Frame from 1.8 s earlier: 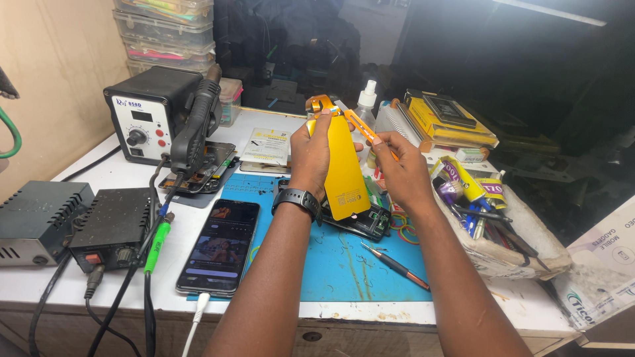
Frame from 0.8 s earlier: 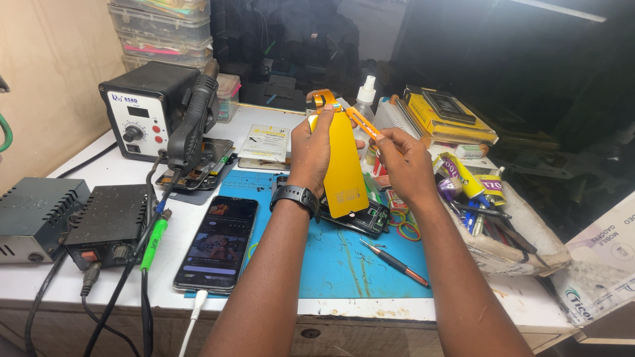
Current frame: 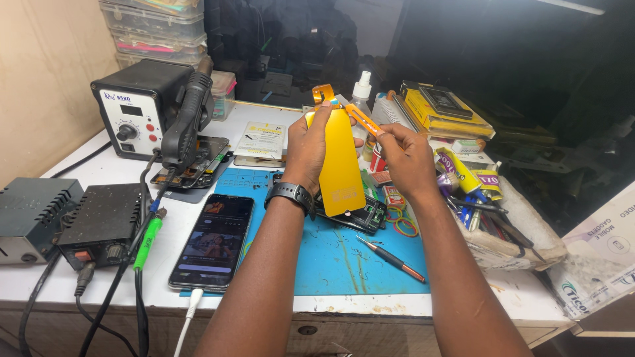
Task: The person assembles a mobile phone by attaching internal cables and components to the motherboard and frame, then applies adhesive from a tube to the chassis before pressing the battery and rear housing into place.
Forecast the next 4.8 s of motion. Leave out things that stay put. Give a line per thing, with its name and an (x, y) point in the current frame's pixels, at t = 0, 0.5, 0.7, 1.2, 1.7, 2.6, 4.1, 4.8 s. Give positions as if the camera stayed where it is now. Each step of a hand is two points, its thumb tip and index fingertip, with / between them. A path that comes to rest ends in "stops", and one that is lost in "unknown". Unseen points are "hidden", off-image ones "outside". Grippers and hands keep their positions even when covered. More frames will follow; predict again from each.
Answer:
orange utility knife: (365, 122) (367, 128) (371, 123) (367, 122) (364, 123) (363, 127) (388, 112) (405, 102)
left hand: (326, 103)/(343, 107) (332, 104)/(347, 113) (331, 103)/(347, 109) (328, 102)/(348, 112) (328, 102)/(345, 110) (338, 112)/(347, 108) (355, 118)/(367, 116) (341, 104)/(353, 100)
right hand: (382, 136)/(371, 140) (386, 134)/(371, 148) (388, 132)/(375, 145) (386, 136)/(375, 145) (384, 137)/(372, 144) (381, 138)/(370, 149) (363, 134)/(365, 116) (380, 125)/(384, 123)

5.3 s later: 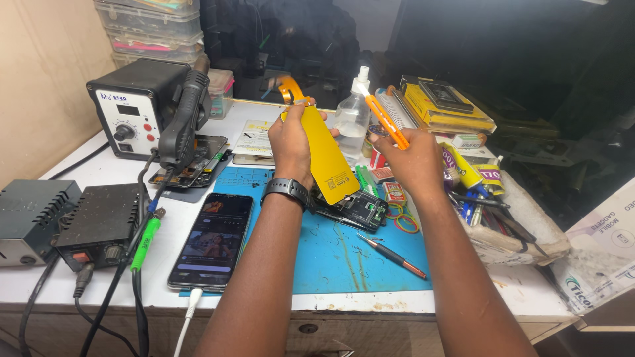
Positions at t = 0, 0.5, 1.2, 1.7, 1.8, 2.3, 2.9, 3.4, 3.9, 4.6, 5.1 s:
yellow-backed phone display with flex cable: (321, 155) (323, 152) (328, 155) (358, 181) (357, 179) (348, 174) (349, 172) (349, 172) (348, 172) (347, 172) (353, 168)
orange utility knife: (385, 120) (368, 131) (363, 171) hidden hidden hidden hidden hidden hidden hidden hidden
left hand: (301, 103)/(314, 103) (294, 101)/(310, 97) (303, 104)/(326, 97) (364, 121)/(390, 132) (360, 102)/(394, 130) (327, 93)/(381, 123) (318, 92)/(367, 113) (316, 90)/(365, 109) (315, 91)/(365, 108) (319, 90)/(366, 103) (327, 86)/(374, 88)
right hand: (376, 138)/(385, 146) (381, 137)/(375, 152) (373, 165)/(366, 153) (396, 110)/(378, 115) (388, 115)/(376, 117) (370, 127)/(369, 125) (360, 137)/(363, 130) (359, 138)/(359, 126) (362, 144)/(358, 129) (376, 158)/(355, 129) (387, 121)/(368, 120)

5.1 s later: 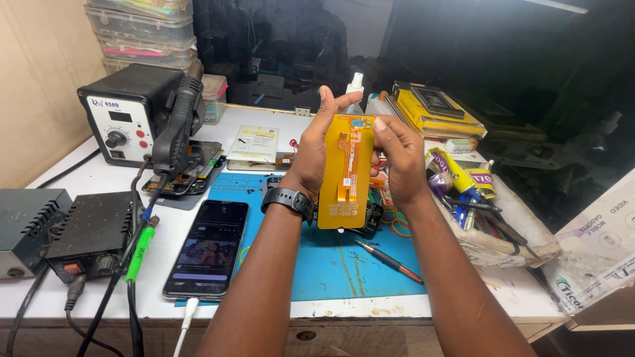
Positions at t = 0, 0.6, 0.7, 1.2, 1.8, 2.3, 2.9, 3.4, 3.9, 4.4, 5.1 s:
yellow-backed phone display with flex cable: (346, 173) (349, 174) (350, 173) (351, 175) (371, 153) (385, 116) (330, 118) (318, 104) (265, 129) (265, 138) (248, 147)
phone chassis with motherboard: (371, 215) (371, 215) (371, 215) (371, 215) (371, 215) (371, 215) (371, 215) (371, 215) (371, 215) (371, 215) (345, 211)
left hand: (319, 92)/(366, 93) (327, 91)/(379, 103) (327, 93)/(378, 104) (325, 95)/(379, 108) (367, 117)/(398, 144) (351, 121)/(358, 131) (294, 98)/(311, 110) (319, 113)/(328, 117) (288, 137)/(265, 132) (272, 147)/(277, 145) (276, 151)/(265, 152)
right hand: (379, 126)/(360, 125) (369, 131)/(362, 129) (369, 134)/(362, 132) (375, 133)/(358, 131) (410, 110)/(394, 113) (437, 108)/(425, 107) (372, 131)/(362, 136) (368, 129)/(355, 137) (358, 139)/(346, 148) (353, 149)/(344, 153) (325, 224)/(330, 183)

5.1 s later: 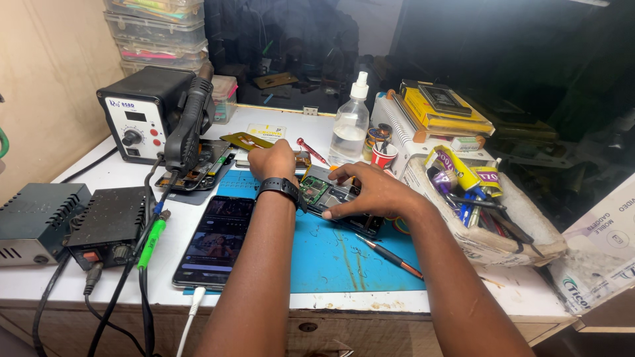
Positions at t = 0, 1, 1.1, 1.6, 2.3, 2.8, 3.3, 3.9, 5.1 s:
phone chassis with motherboard: (339, 201) (344, 152) (350, 145) (363, 129) (347, 152) (365, 141) (371, 146) (370, 149) (328, 124)
left hand: (282, 148)/(272, 149) (283, 99)/(298, 116) (286, 95)/(323, 108) (309, 89)/(357, 96) (301, 112)/(346, 98) (338, 100)/(383, 120) (346, 109)/(385, 122) (348, 111)/(390, 133) (287, 103)/(334, 101)
right hand: (328, 218)/(335, 179) (351, 146)/(343, 132) (365, 130)/(346, 133) (392, 110)/(349, 110) (368, 150)/(334, 154) (408, 113)/(378, 118) (401, 113)/(372, 119) (402, 112)/(385, 133) (399, 125)/(385, 127)

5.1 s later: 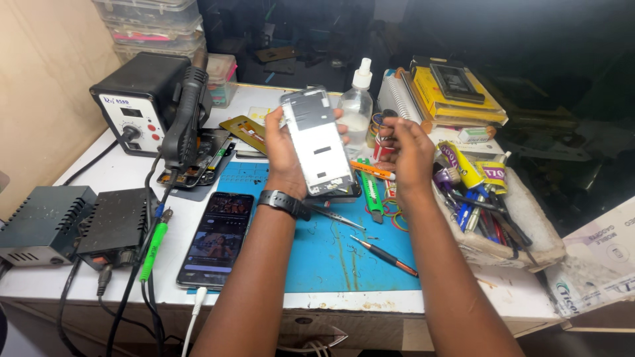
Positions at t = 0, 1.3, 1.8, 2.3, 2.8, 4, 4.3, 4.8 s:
phone chassis with motherboard: (316, 142) (316, 161) (326, 165) (323, 154) (321, 155) (323, 155) (312, 144) (321, 166)
yellow and purple glue tube with blue nozzle: (461, 167) (445, 142) (367, 170) (244, 211) (243, 211) (241, 209) (243, 188) (354, 159)
left hand: (280, 106)/(329, 101) (272, 120)/(325, 121) (287, 119)/(335, 133) (249, 158)/(317, 125) (257, 149)/(318, 126) (255, 159)/(308, 129) (266, 170)/(309, 130) (339, 137)/(339, 134)
right hand: (397, 124)/(384, 124) (433, 148)/(438, 134) (367, 142)/(349, 134) (217, 185)/(232, 186) (214, 181)/(227, 177) (213, 181)/(230, 182) (226, 150)/(228, 147) (345, 122)/(341, 133)

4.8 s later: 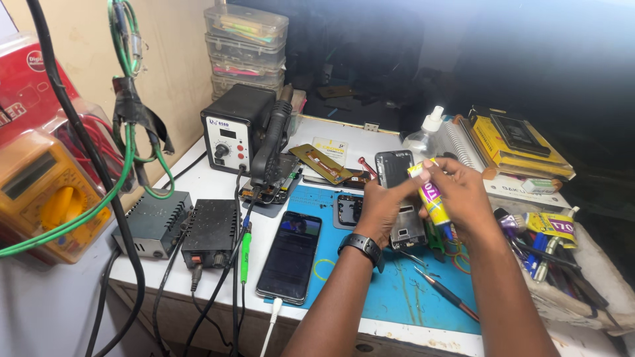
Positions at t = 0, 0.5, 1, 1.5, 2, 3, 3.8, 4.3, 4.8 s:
phone chassis with motherboard: (401, 199) (404, 196) (410, 205) (400, 192) (383, 189) (371, 188) (403, 207) (396, 200) (391, 194)
yellow and purple glue tube with blue nozzle: (433, 197) (435, 203) (442, 201) (436, 179) (417, 169) (400, 165) (441, 211) (466, 165) (449, 165)
left hand: (424, 176)/(419, 173) (422, 182)/(420, 178) (440, 186)/(435, 180) (425, 176)/(411, 157) (401, 169)/(385, 152) (386, 165)/(373, 157) (434, 198)/(413, 184) (365, 151)/(413, 165) (361, 153)/(405, 162)
right hand: (427, 163)/(419, 172) (436, 167)/(423, 174) (436, 179)/(431, 170) (469, 167)/(456, 201) (448, 177)/(447, 166) (438, 201)/(443, 219) (431, 195)/(431, 195) (480, 168)/(469, 155) (455, 167)/(449, 150)

